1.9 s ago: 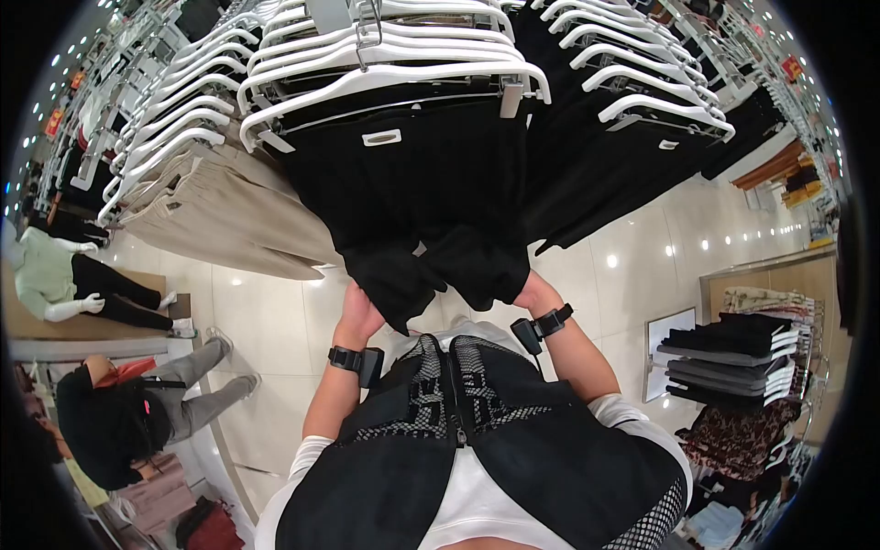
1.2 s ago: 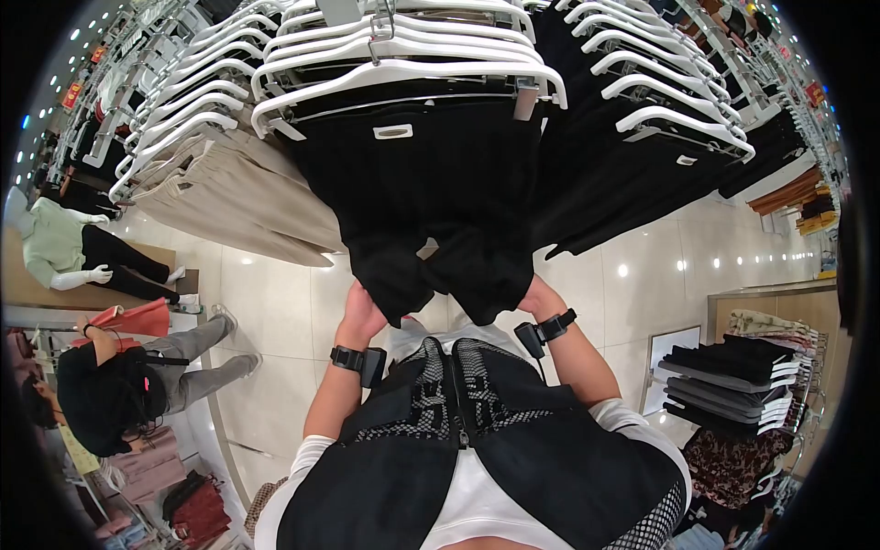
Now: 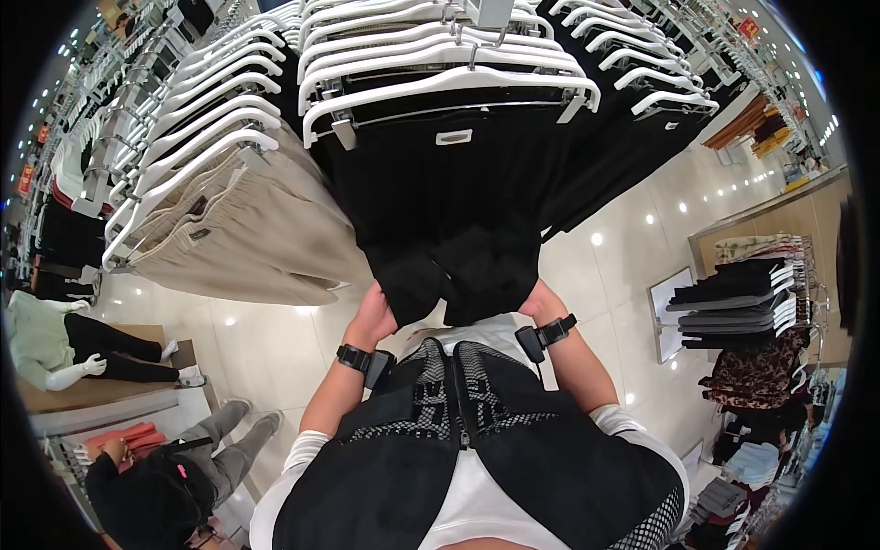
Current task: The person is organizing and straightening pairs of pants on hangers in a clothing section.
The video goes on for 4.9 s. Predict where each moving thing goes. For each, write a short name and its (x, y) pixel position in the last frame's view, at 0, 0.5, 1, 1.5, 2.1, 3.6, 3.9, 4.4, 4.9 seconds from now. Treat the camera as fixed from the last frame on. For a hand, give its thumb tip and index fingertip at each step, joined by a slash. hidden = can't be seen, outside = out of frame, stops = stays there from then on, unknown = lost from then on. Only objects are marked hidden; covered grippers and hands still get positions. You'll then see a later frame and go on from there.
left hand: (390, 270)/(420, 268) (393, 265)/(421, 261) (424, 247)/(449, 237) (434, 258)/(456, 245) (388, 261)/(413, 252) (419, 242)/(444, 231) (382, 253)/(411, 246) (370, 258)/(400, 252) (417, 248)/(431, 245)
right hand: (495, 255)/(474, 260) (495, 252)/(476, 259) (516, 225)/(496, 238) (515, 226)/(497, 238) (480, 229)/(462, 236) (502, 224)/(486, 233) (511, 226)/(496, 232) (519, 245)/(506, 246) (513, 243)/(497, 230)

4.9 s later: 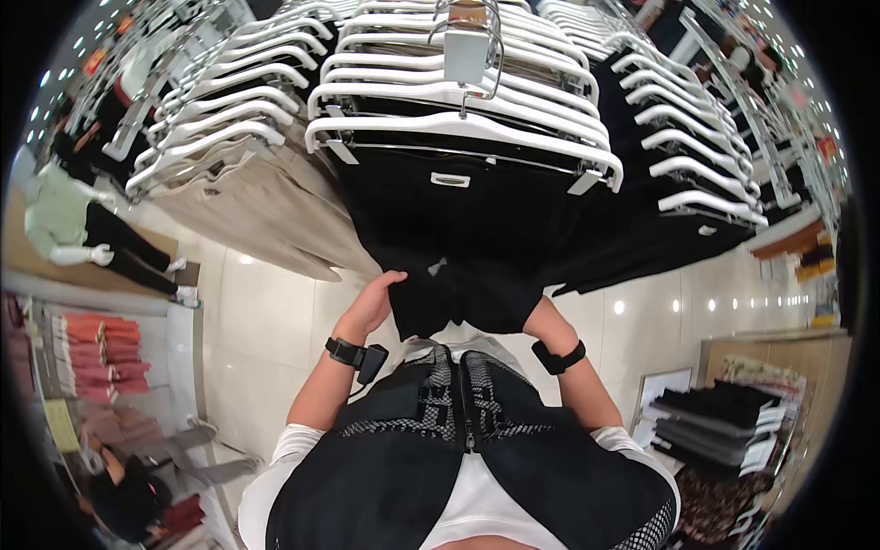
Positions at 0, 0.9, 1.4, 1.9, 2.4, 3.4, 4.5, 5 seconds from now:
black pants on white clip hanger: (454, 227) (443, 205) (443, 205) (443, 205) (451, 206) stops
left hand: (399, 269)/(417, 270) (216, 181)/(203, 160) (214, 160)/(225, 167) (218, 177)/(229, 163) (252, 223)/(239, 203) (329, 101)/(326, 59) (320, 109)/(341, 73) (319, 110)/(333, 65)
right hand: (482, 300)/(473, 282) (390, 269)/(389, 257) (380, 248)/(384, 238) (590, 222)/(600, 198) (585, 171)/(607, 124) (602, 121)/(592, 90) (606, 126)/(584, 101) (607, 125)/(582, 105)

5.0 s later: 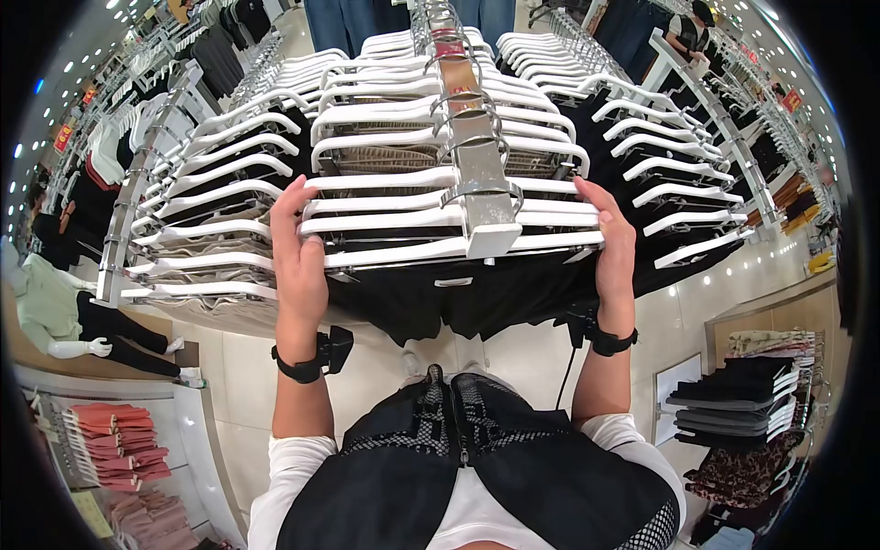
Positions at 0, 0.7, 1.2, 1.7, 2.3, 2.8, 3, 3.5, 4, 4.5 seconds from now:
left hand: (311, 243)/(315, 188) (309, 241)/(301, 181) (308, 246)/(314, 187) (313, 241)/(323, 196) (329, 239)/(324, 185) (328, 242)/(325, 188) (325, 240)/(324, 188) (306, 237)/(309, 191) (385, 264)/(366, 223) (384, 264)/(362, 225)
right hand: (604, 211)/(576, 186) (608, 209)/(577, 183) (606, 208)/(581, 180) (612, 205)/(584, 182) (617, 212)/(605, 186) (613, 208)/(598, 182) (616, 208)/(593, 179) (609, 203)/(580, 174) (617, 251)/(584, 195) (617, 249)/(585, 199)

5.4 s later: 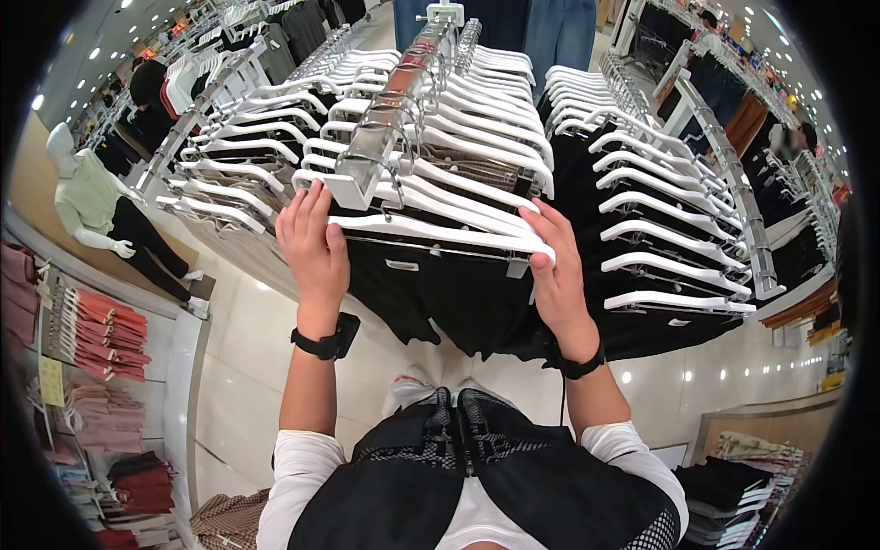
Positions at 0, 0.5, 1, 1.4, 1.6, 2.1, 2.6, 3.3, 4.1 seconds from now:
black pants on white clip hanger: (433, 289) (425, 282) (419, 276) (407, 272) (404, 276) (402, 285) (393, 286) (386, 271) (386, 269)
left hand: (334, 220)/(326, 189) (334, 221)/(328, 184) (338, 220)/(332, 188) (337, 226)/(331, 190) (341, 226)/(333, 190) (342, 235)/(335, 200) (336, 235)/(333, 199) (343, 248)/(344, 209) (342, 250)/(346, 214)
right hand: (533, 256)/(524, 209) (533, 255)/(525, 209) (538, 252)/(526, 206) (539, 245)/(525, 205) (538, 245)/(526, 207) (543, 238)/(527, 206) (544, 236)/(531, 207) (540, 250)/(546, 221) (514, 249)/(544, 216)

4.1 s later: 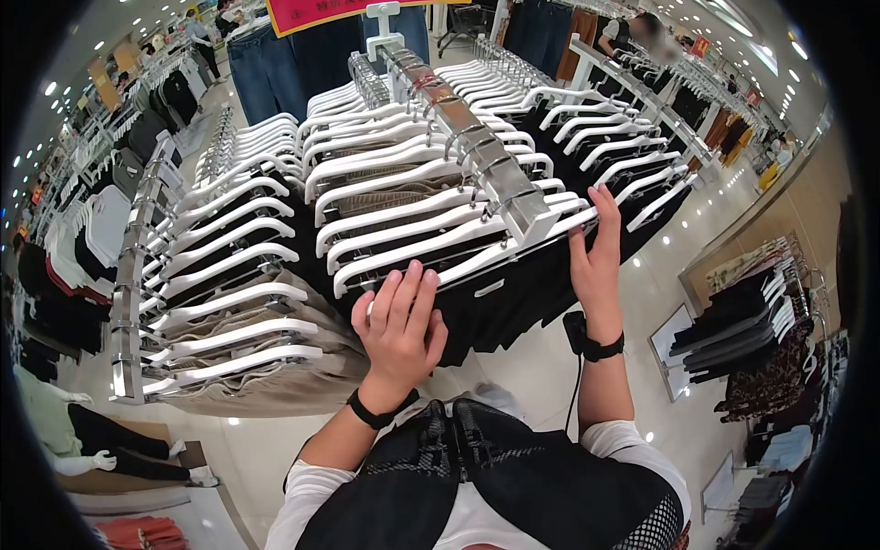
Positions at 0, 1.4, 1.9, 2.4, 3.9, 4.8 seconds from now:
black pants on white clip hanger: (498, 300) (531, 307) (524, 311) (508, 307) (488, 316) (472, 324)
left hand: (431, 314)/(430, 274) (442, 322)/(437, 289) (412, 324)/(392, 294) (395, 334)/(339, 324) (404, 351)/(386, 336) (426, 374)/(416, 362)
right hand: (577, 224)/(592, 189) (572, 229)/(586, 182) (575, 232)/(586, 188) (570, 234)/(582, 190) (558, 268)/(570, 233) (547, 318)/(537, 311)

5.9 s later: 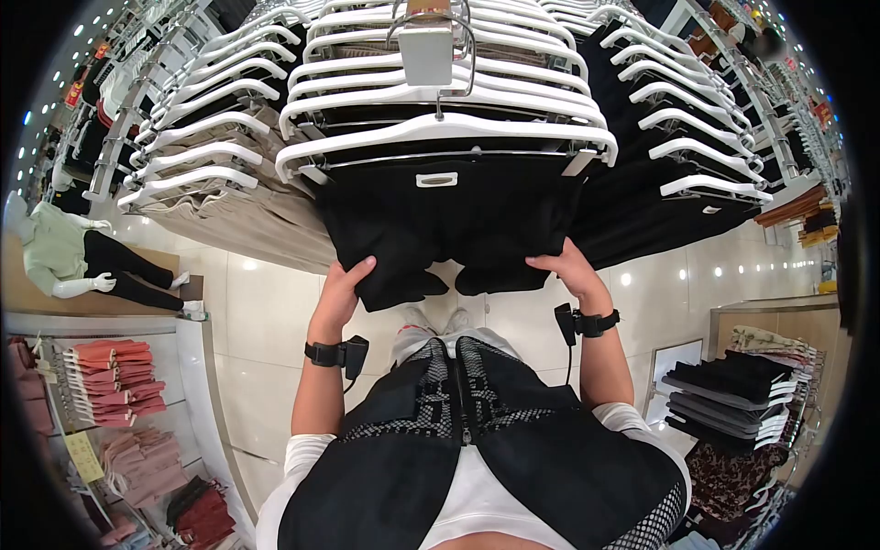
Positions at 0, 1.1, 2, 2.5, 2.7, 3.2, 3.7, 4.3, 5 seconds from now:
black pants on white clip hanger: (445, 220) (442, 221) (423, 228) (422, 248) (424, 239) (451, 223) (451, 219) (447, 216) (458, 213)
left hand: (371, 257)/(373, 238) (357, 256)/(358, 247) (321, 277)/(331, 275) (330, 287)/(343, 281) (340, 279)/(349, 278) (379, 252)/(380, 238) (384, 267)/(376, 250) (373, 254)/(358, 230) (378, 205)/(336, 168)
right hand: (527, 260)/(522, 236) (527, 241)/(531, 229) (468, 294)/(486, 275) (469, 314)/(484, 299) (474, 307)/(486, 293) (527, 295)/(532, 285) (554, 279)/(544, 265) (550, 250)/(550, 228) (576, 203)/(563, 191)

